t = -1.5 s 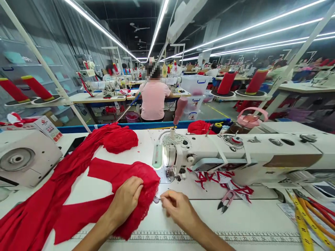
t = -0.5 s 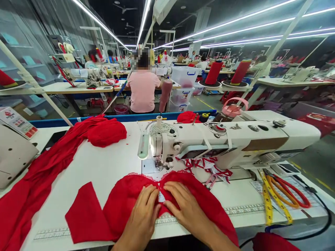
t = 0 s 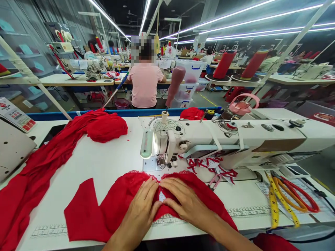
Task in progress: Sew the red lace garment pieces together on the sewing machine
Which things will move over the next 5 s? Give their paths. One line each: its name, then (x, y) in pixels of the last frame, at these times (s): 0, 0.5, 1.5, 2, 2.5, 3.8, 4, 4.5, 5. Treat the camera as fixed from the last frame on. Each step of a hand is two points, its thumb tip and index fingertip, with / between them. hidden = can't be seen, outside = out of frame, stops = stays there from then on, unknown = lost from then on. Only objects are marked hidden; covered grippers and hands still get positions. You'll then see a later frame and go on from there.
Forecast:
pink thread snips: (214, 183) (214, 183) (214, 183) (219, 188) (209, 187) (173, 200) stops
left hand: (156, 199)/(158, 181) (154, 202)/(153, 177) (153, 206)/(152, 178) (152, 206)/(151, 178) (144, 204)/(152, 193) (147, 209)/(154, 200) (146, 208)/(152, 202) (147, 208)/(154, 192) (148, 210)/(150, 187)
right hand: (168, 198)/(160, 186) (166, 208)/(162, 181) (192, 195)/(181, 183) (230, 192)/(212, 183) (211, 187)/(204, 183) (163, 211)/(159, 189) (163, 211)/(160, 188) (164, 210)/(160, 189) (165, 210)/(162, 186)

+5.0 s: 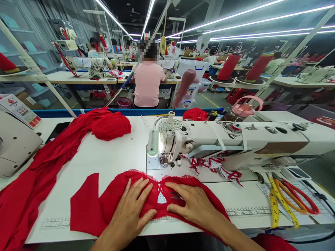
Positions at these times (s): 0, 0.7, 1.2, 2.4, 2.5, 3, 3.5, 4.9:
pink thread snips: (178, 197) (177, 197) (168, 207) (173, 196) (173, 195) (174, 195) (174, 195) (225, 184)
left hand: (151, 206)/(154, 184) (151, 205)/(155, 188) (152, 204)/(155, 201) (152, 197)/(159, 185) (151, 196)/(159, 185) (154, 197)/(156, 183) (153, 197)/(156, 185) (150, 182)/(152, 174)
right hand: (168, 207)/(165, 184) (169, 203)/(165, 185) (170, 197)/(163, 200) (168, 197)/(165, 187) (168, 197)/(165, 186) (169, 193)/(166, 185) (169, 193)/(166, 184) (223, 186)/(219, 176)

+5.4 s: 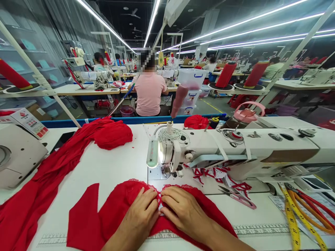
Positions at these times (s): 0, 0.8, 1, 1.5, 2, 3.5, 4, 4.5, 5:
red lace bra: (159, 210) (160, 206) (160, 206) (160, 205) (160, 206) (123, 238) (115, 241) (128, 229) (109, 142)
left hand: (157, 206)/(161, 202) (152, 204)/(158, 195) (153, 203)/(158, 195) (152, 203)/(158, 195) (152, 203)/(158, 195) (121, 205)/(130, 212) (117, 226)/(124, 232) (133, 219)/(136, 225) (128, 154)/(134, 153)
right hand: (164, 205)/(161, 204) (167, 201)/(164, 196) (167, 200)/(164, 196) (167, 200)/(164, 196) (167, 201)/(164, 195) outside (135, 234)/(135, 245) (143, 218)/(143, 223) (169, 196)/(165, 199)

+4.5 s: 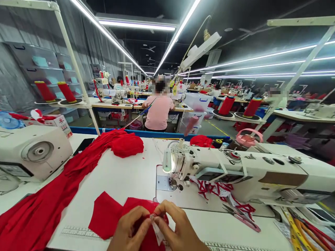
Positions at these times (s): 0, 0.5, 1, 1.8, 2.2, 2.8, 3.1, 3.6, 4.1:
red lace bra: (144, 223) (134, 148) (136, 179) (145, 168) stops
left hand: (148, 215)/(150, 222) (147, 160)/(151, 161) (156, 199)/(161, 198) (164, 187)/(169, 191) unknown
right hand: (157, 216)/(157, 220) (177, 205)/(174, 207) (179, 187)/(168, 184) (180, 196)/(171, 186) (181, 195)/(173, 188) (183, 190)/(181, 198) (182, 191)/(178, 195) (181, 195)/(172, 187) (179, 197)/(172, 191)

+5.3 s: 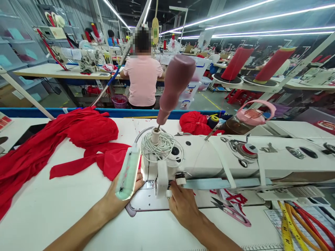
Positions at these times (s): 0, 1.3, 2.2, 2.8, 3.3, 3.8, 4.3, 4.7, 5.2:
red lace bra: (113, 160) outside (145, 226) (145, 217) (145, 213) (145, 213) (145, 218) (142, 222) (146, 223)
left hand: (142, 181)/(148, 182) outside (138, 224)/(148, 210) (138, 220)/(146, 202) (137, 218)/(148, 204) (136, 218)/(148, 204) (136, 219)/(149, 204) (132, 224)/(141, 207) (150, 231)/(151, 211)
right hand: (171, 186)/(163, 178) outside (154, 220)/(144, 216) (152, 211)/(149, 197) (153, 213)/(153, 193) (152, 211)/(149, 193) (152, 211)/(146, 191) (165, 206)/(159, 193) (153, 200)/(148, 207)

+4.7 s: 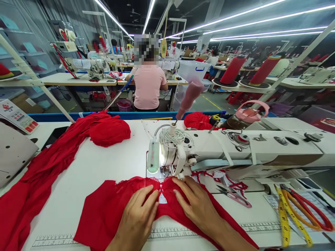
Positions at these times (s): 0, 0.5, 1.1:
left hand: (153, 202)/(159, 190) (167, 209)/(166, 195) (166, 211)/(166, 197)
right hand: (179, 189)/(172, 179) (167, 187)/(163, 193) (171, 185)/(162, 181)

